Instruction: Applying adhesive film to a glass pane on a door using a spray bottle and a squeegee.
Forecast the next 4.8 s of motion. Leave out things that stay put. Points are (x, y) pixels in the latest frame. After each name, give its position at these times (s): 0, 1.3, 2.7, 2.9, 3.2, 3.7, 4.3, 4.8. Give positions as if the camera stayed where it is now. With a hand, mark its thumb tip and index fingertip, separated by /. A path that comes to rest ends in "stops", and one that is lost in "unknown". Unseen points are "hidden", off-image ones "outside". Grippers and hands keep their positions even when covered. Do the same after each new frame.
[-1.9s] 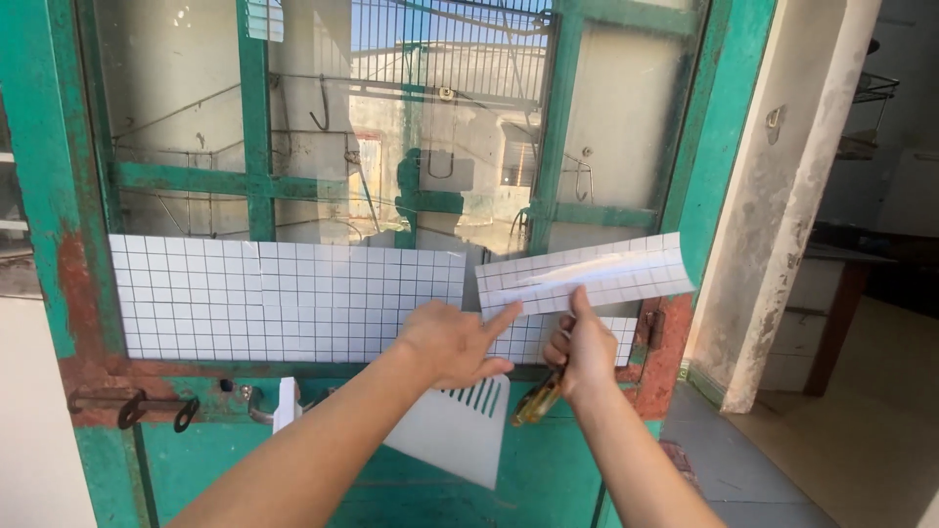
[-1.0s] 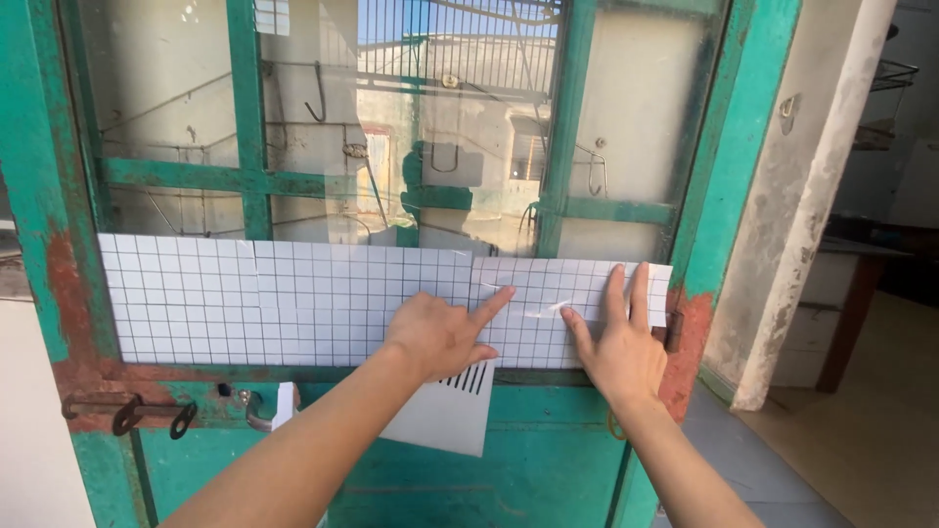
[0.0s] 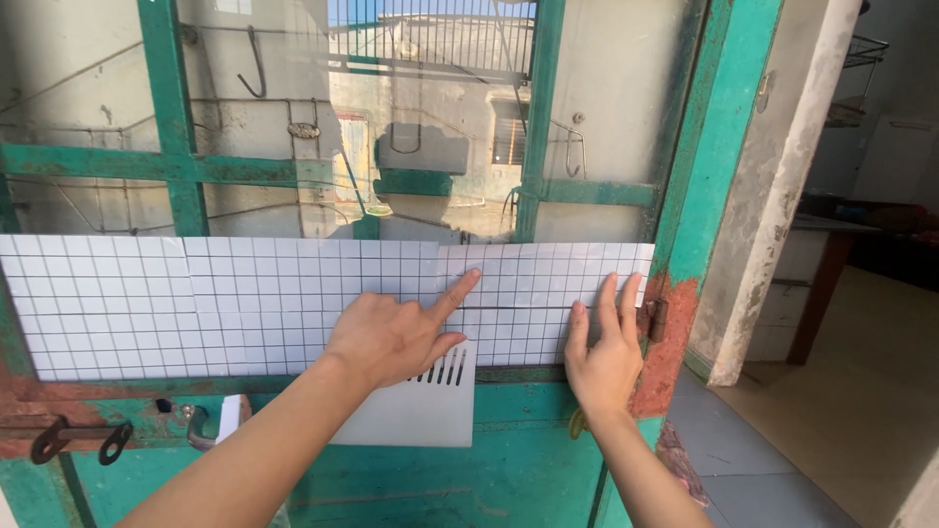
small strip of grid-backed film: (546, 276) (543, 276) (543, 277) (542, 276) (542, 276) (584, 271) (549, 275) (538, 251)
white slotted plastic squeegee: (414, 403) (407, 403) (408, 399) (408, 398) (410, 400) (506, 286) (622, 192) (517, 275)
left hand: (458, 337)/(468, 278) (456, 342)/(470, 283) (453, 340)/(468, 281) (453, 342)/(468, 282) (457, 368)/(462, 278) (517, 265)/(500, 240) (566, 211)/(573, 206) (536, 317)/(558, 295)
right hand: (578, 309)/(605, 275) (577, 313)/(613, 279) (549, 312)/(575, 282) (549, 312)/(573, 282) (548, 310)/(573, 282) (546, 309)/(572, 283) (560, 309)/(570, 286) (563, 318)/(569, 297)

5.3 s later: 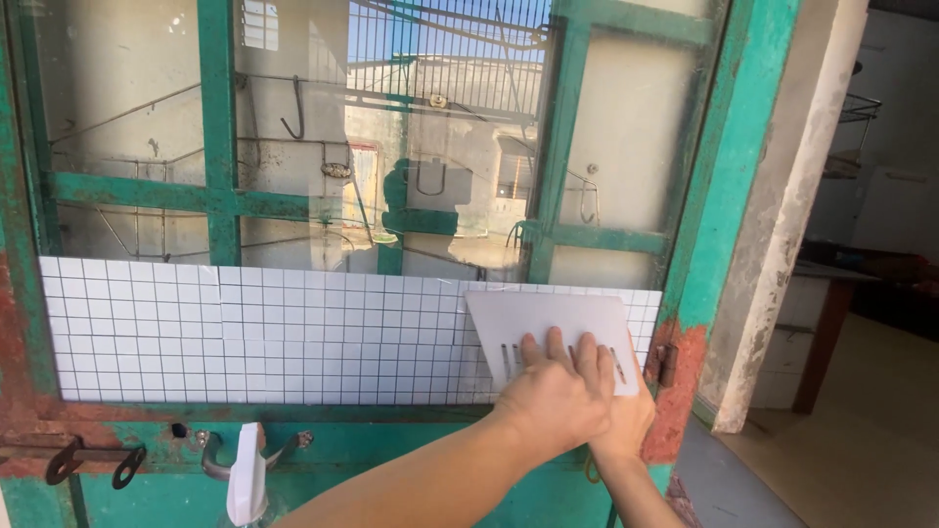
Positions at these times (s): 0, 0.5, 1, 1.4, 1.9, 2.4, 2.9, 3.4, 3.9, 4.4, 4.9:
white slotted plastic squeegee: (553, 331) (565, 338) (569, 334) (570, 331) (573, 328) (573, 326) (563, 327) (546, 337) (548, 327) stops
left hand: (590, 382)/(601, 347) (608, 396)/(615, 357) (617, 390)/(627, 352) (610, 385)/(625, 346) (611, 380)/(629, 344) (610, 380)/(628, 343) (569, 369)/(578, 339) (547, 375)/(558, 349) (551, 366)/(562, 338) (551, 368)/(563, 337) (550, 368)/(569, 335)
right hand: (589, 353)/(609, 342) (565, 391)/(558, 359) (626, 359)/(642, 337) (619, 346)/(620, 333) (618, 341)/(623, 327) (619, 339)/(623, 325) (620, 345)/(612, 331) (624, 363)/(595, 335) (622, 353)/(598, 325) (615, 354)/(597, 323) (603, 343)/(599, 334)

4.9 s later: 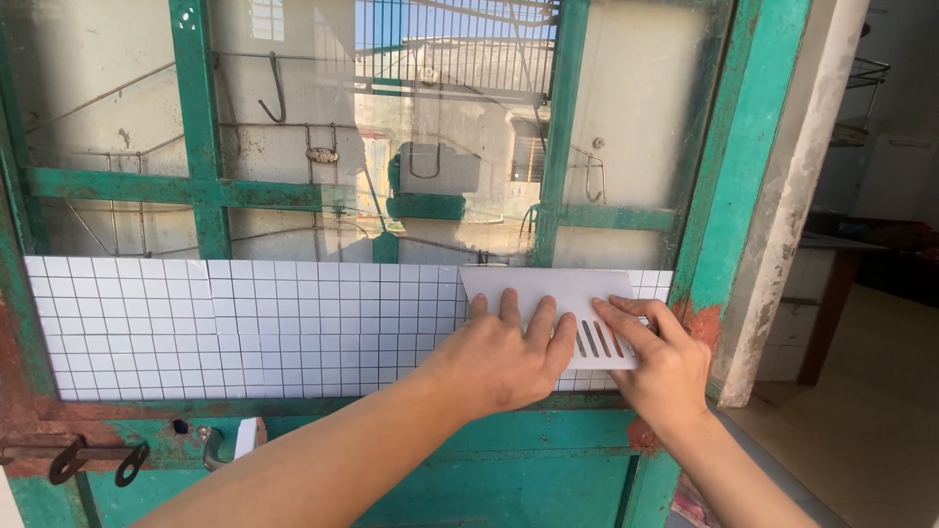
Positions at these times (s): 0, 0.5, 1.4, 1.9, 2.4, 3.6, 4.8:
white slotted plastic squeegee: (550, 308) (556, 311) (582, 315) (615, 266) (655, 260) (394, 434) (402, 422)
left hand: (548, 349)/(567, 314) (548, 343)/(564, 310) (541, 348)/(582, 326) (598, 254)/(593, 268) (626, 249)/(633, 265) (406, 378)/(473, 325) (425, 374)/(485, 320)
right hand: (603, 322)/(598, 312) (633, 366)/(648, 299) (615, 393)/(638, 337) (652, 385)/(666, 337) (652, 381)/(677, 332) (609, 370)/(638, 325) (505, 370)/(515, 327)

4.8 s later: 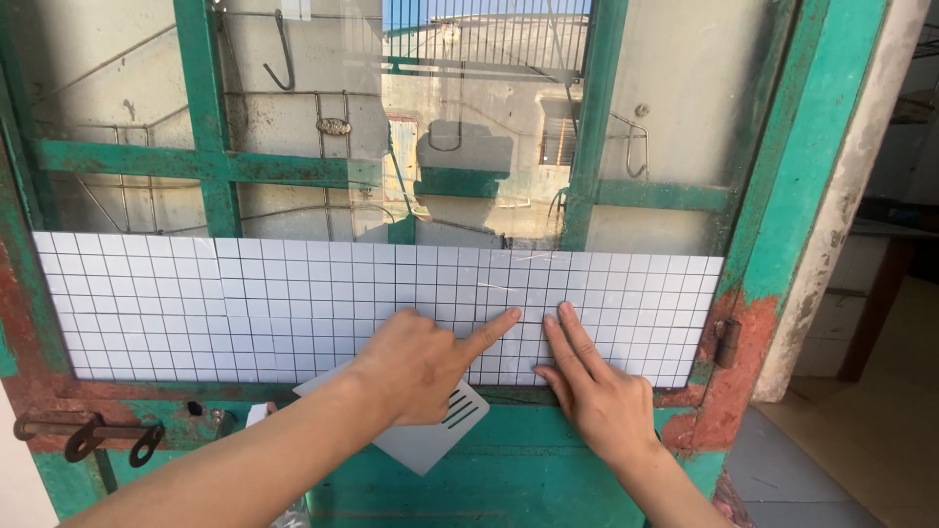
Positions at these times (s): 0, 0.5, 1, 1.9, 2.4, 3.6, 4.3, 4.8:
white slotted plastic squeegee: (418, 425) (416, 429) (418, 429) (456, 407) (566, 236) (603, 351) (602, 318) (604, 318)
left hand: (445, 373)/(514, 313) (446, 372)/(515, 312) (448, 370)/(515, 309) (455, 355)/(493, 329) (485, 264)/(492, 219) (576, 380)/(594, 339) (572, 350)/(595, 305) (569, 348)/(595, 303)
right hand: (535, 369)/(547, 322) (532, 363)/(547, 322) (534, 365)/(545, 321) (547, 362)/(547, 322) (550, 372)/(550, 327) (539, 393)/(549, 405) (544, 402)/(549, 423) (544, 400)/(546, 422)

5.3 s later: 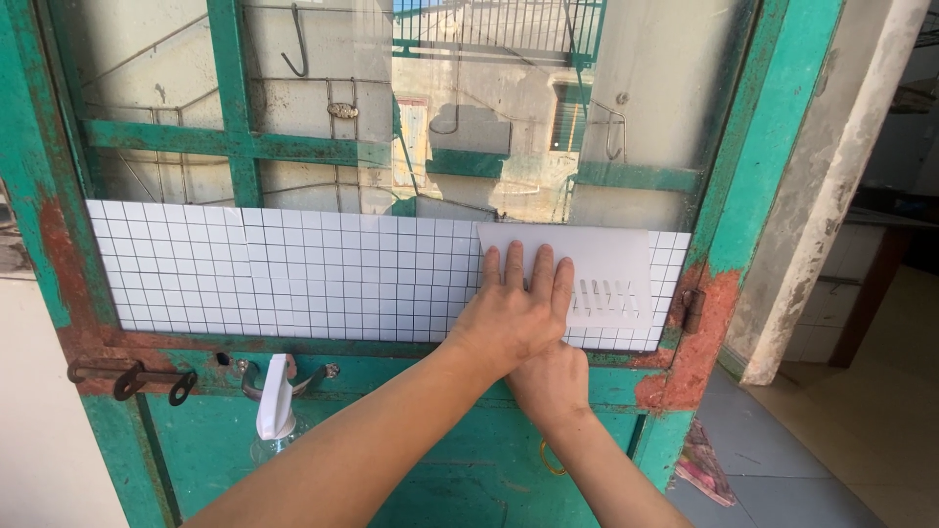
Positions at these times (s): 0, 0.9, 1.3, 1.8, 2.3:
white slotted plastic squeegee: (574, 273) (582, 317) (566, 299) (579, 273) (582, 269)
left hand: (542, 298)/(567, 260) (566, 330)/(565, 303) (545, 320)/(556, 287) (551, 298)/(569, 263) (551, 289)/(563, 260)

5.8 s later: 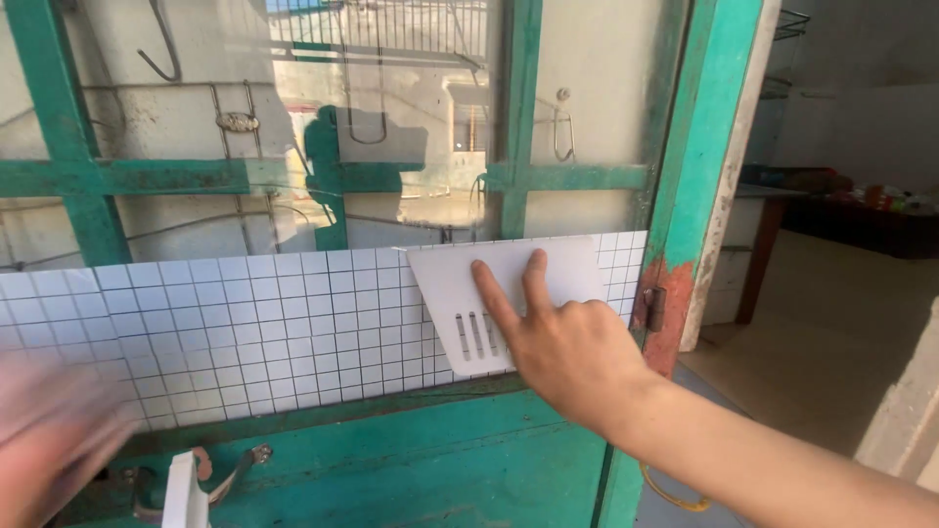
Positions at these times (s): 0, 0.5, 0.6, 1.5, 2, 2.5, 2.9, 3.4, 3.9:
white slotted plastic squeegee: (511, 298) (541, 299) (535, 299) (532, 294) (521, 300) (521, 291) (517, 297) (519, 301) (516, 293)
pink cloth rag: (59, 411) (438, 292) (422, 292) (430, 295) (293, 312) (292, 324) (280, 328) (295, 331) (285, 321)
left hand: (176, 378)/(103, 298) (530, 250)/(533, 245) (508, 257)/(510, 246) (531, 273)/(504, 254) (432, 280)/(385, 265) (403, 285)/(345, 280) (400, 288)/(344, 285) (367, 295)/(342, 290) (399, 279)/(344, 278)

